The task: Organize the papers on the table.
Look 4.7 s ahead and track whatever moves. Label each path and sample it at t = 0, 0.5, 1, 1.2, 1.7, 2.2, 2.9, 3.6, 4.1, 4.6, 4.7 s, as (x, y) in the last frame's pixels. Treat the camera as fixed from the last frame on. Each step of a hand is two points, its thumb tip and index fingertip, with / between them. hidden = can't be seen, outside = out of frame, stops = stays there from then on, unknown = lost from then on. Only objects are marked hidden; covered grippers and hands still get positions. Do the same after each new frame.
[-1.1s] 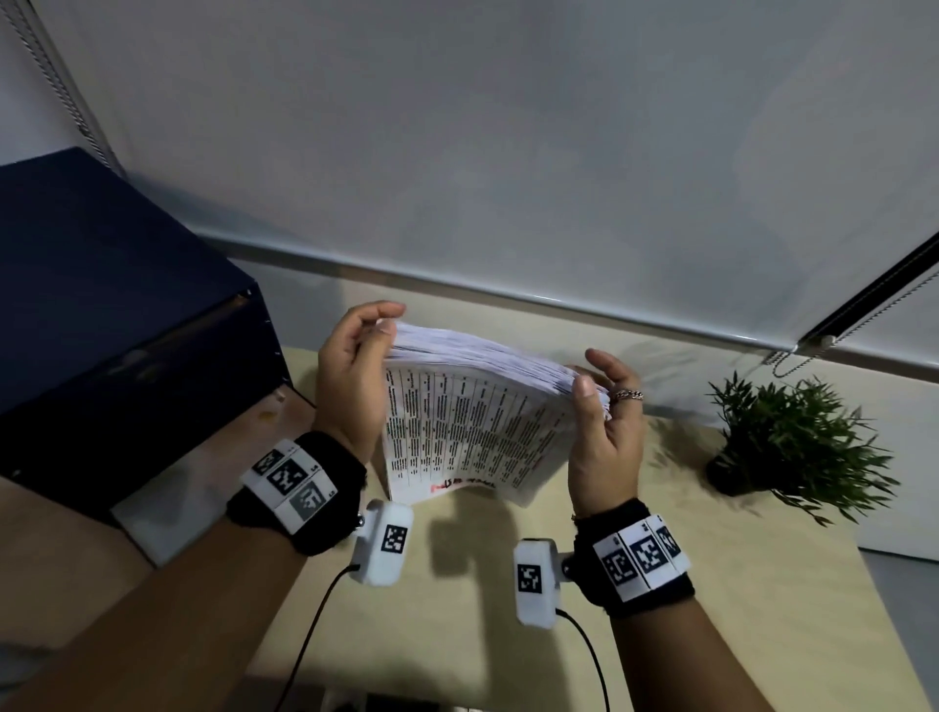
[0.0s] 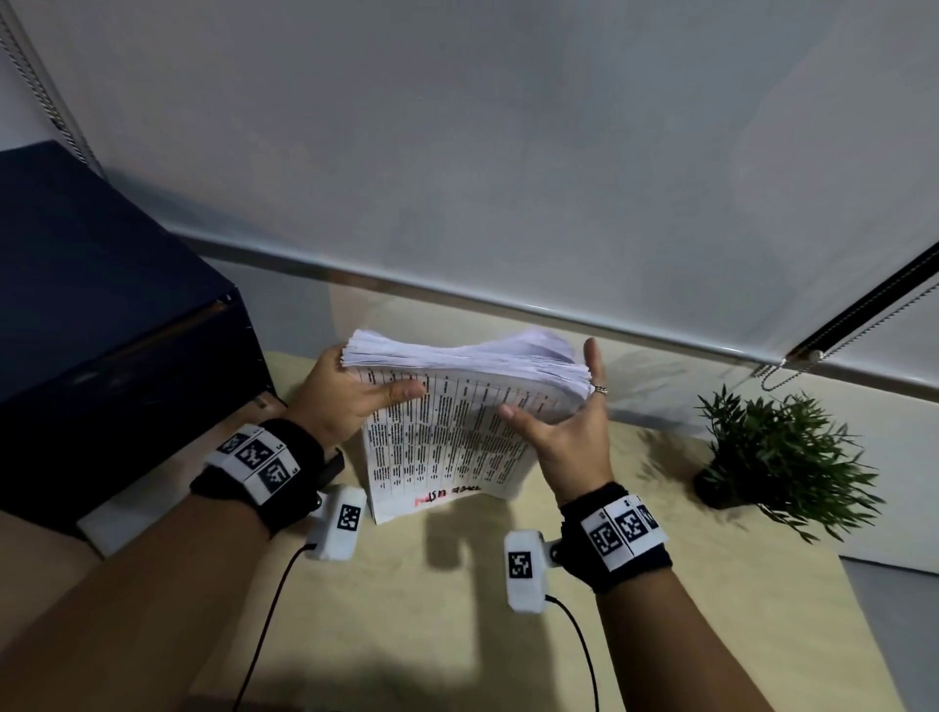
stack of printed papers: (458, 418) (472, 422) (468, 408) (466, 403) (478, 411) (470, 441) (477, 431) (479, 427) (463, 419) (478, 445) (475, 445)
left hand: (415, 387)/(400, 361) (431, 393)/(392, 365) (398, 385)/(387, 347) (408, 370)/(373, 324) (422, 387)/(413, 354) (387, 349)/(404, 337) (443, 389)/(412, 346) (431, 379)/(397, 331) (396, 362)/(395, 341) (399, 445)/(384, 428) (394, 435)/(382, 421)
right hand: (499, 408)/(587, 341) (520, 423)/(541, 395) (507, 430)/(523, 403) (507, 428)/(523, 399) (526, 431)/(543, 403) (588, 395)/(573, 384) (526, 424)/(611, 371) (525, 436)/(537, 438) (584, 442)/(605, 442) (564, 482)/(580, 475) (571, 473)/(582, 468)

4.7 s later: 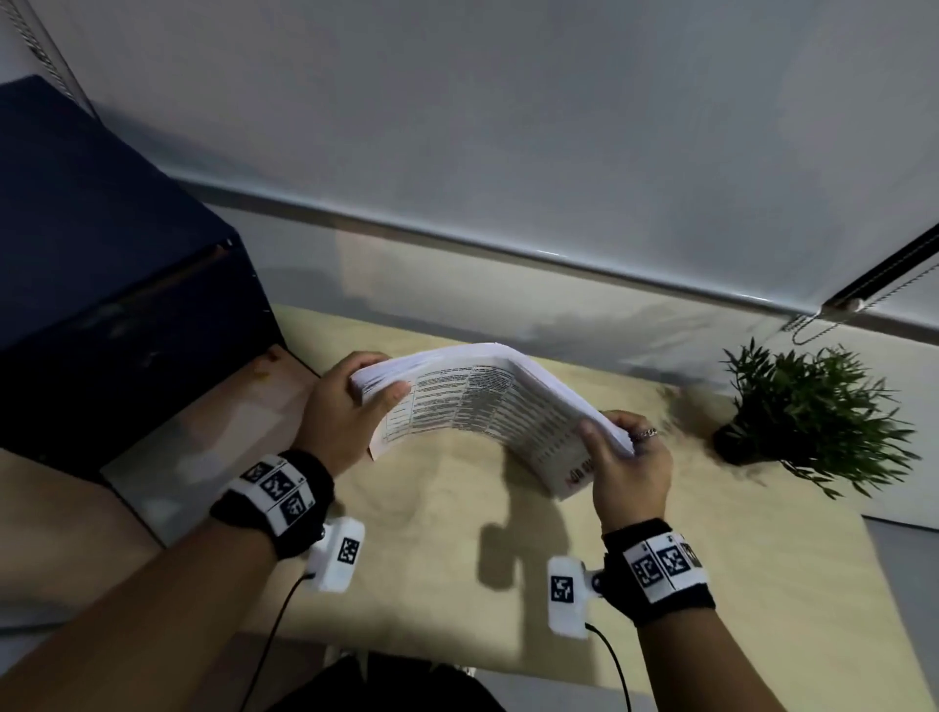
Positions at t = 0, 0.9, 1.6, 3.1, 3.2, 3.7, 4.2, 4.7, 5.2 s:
stack of printed papers: (489, 396) (483, 419) (484, 413) (494, 383) (496, 379) (465, 367) (478, 382) (474, 493) (503, 391)
left hand: (404, 385)/(393, 371) (433, 386)/(427, 360) (444, 371)/(447, 354) (434, 364)/(423, 350) (437, 336)/(383, 281) (392, 312)/(394, 288) (382, 388)/(376, 375) (380, 446)/(357, 450) (375, 392)/(377, 391)
right hand: (588, 426)/(599, 420) (569, 440)/(588, 420) (595, 422)/(687, 363) (534, 413)/(544, 403) (540, 396)/(545, 396) (598, 403)/(618, 394) (563, 438)/(568, 434) (570, 498)/(563, 497) (600, 436)/(600, 432)

